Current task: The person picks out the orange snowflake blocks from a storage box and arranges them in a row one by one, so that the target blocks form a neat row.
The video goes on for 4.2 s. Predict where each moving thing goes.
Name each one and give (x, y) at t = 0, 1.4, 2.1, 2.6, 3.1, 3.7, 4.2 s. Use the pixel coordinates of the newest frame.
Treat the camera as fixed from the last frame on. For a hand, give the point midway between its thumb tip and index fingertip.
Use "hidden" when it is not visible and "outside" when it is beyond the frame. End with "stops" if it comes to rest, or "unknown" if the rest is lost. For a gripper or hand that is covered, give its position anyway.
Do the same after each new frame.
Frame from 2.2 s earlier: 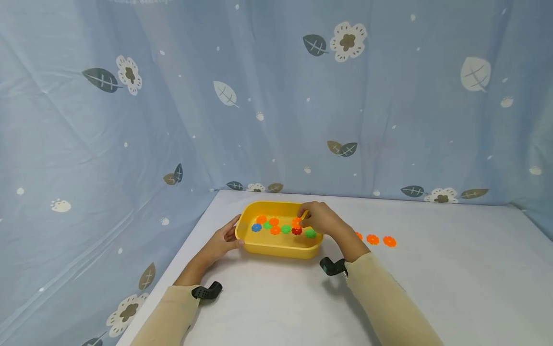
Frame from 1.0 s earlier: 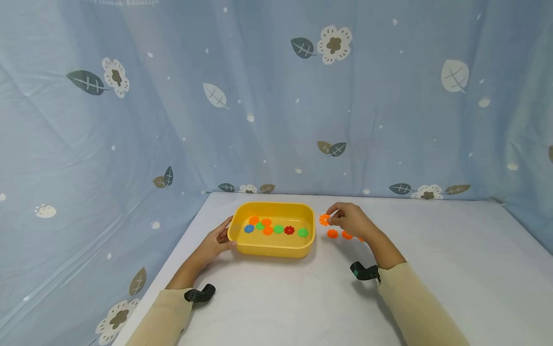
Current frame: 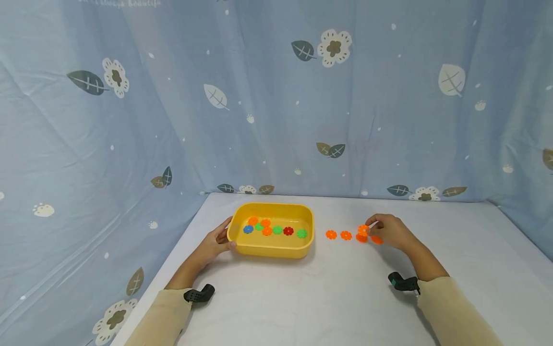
orange snowflake block: (364, 230) (392, 239) stops
right hand: (368, 232) (398, 241) (400, 241) (394, 237) (347, 220) (297, 215) (277, 231)

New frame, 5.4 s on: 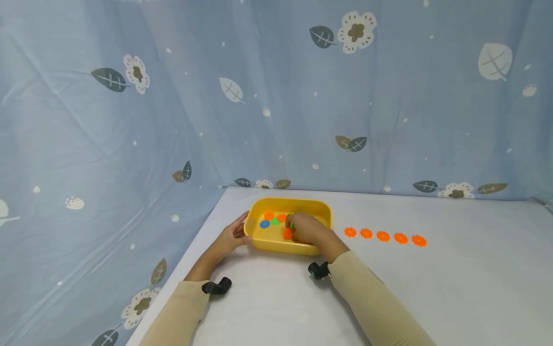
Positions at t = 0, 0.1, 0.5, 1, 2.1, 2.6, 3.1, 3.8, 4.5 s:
orange snowflake block: (288, 234) (288, 234) (290, 228) (305, 220) (359, 226) (381, 230) (403, 235) (430, 241) (436, 243)
right hand: (288, 235) (289, 234) (290, 228) (305, 220) (361, 223) (384, 229) (408, 234) (436, 241) (444, 243)

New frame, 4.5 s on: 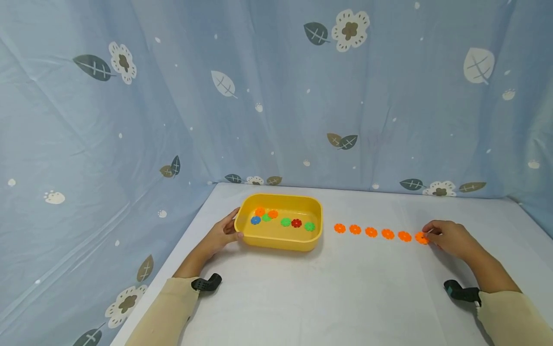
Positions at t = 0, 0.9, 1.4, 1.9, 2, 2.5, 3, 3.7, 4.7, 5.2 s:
orange snowflake block: (273, 214) (273, 214) (273, 214) (273, 214) (273, 214) (272, 214) (272, 219) (275, 224) (291, 214) (316, 210)
right hand: (428, 237) (385, 221) (317, 208) (282, 216) (279, 217) (272, 221) (273, 226) (275, 228) (291, 216) (316, 210)

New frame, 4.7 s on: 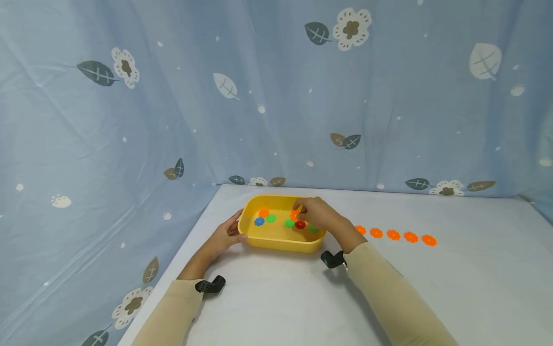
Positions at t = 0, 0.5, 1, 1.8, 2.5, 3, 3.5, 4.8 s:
orange snowflake block: (295, 215) (319, 210) (346, 214) (399, 224) (433, 234) (446, 239) stops
right hand: (294, 217) (319, 211) (347, 214) (401, 224) (438, 235) (451, 240) (452, 243) (349, 206)

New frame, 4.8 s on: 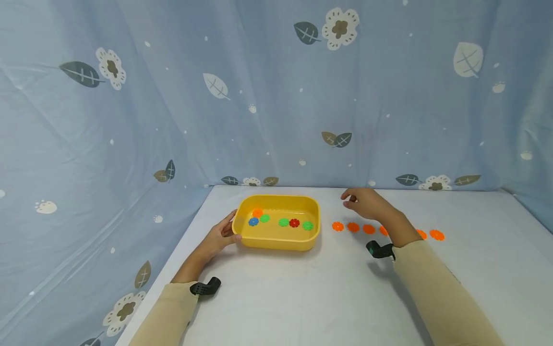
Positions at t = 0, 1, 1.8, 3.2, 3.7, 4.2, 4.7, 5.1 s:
orange snowflake block: (257, 213) (256, 213) (261, 222) (279, 220) (310, 213) (348, 216) (385, 225) (419, 231)
right hand: (342, 204) (257, 221) (260, 225) (278, 220) (312, 213) (352, 217) (390, 225) (422, 230)

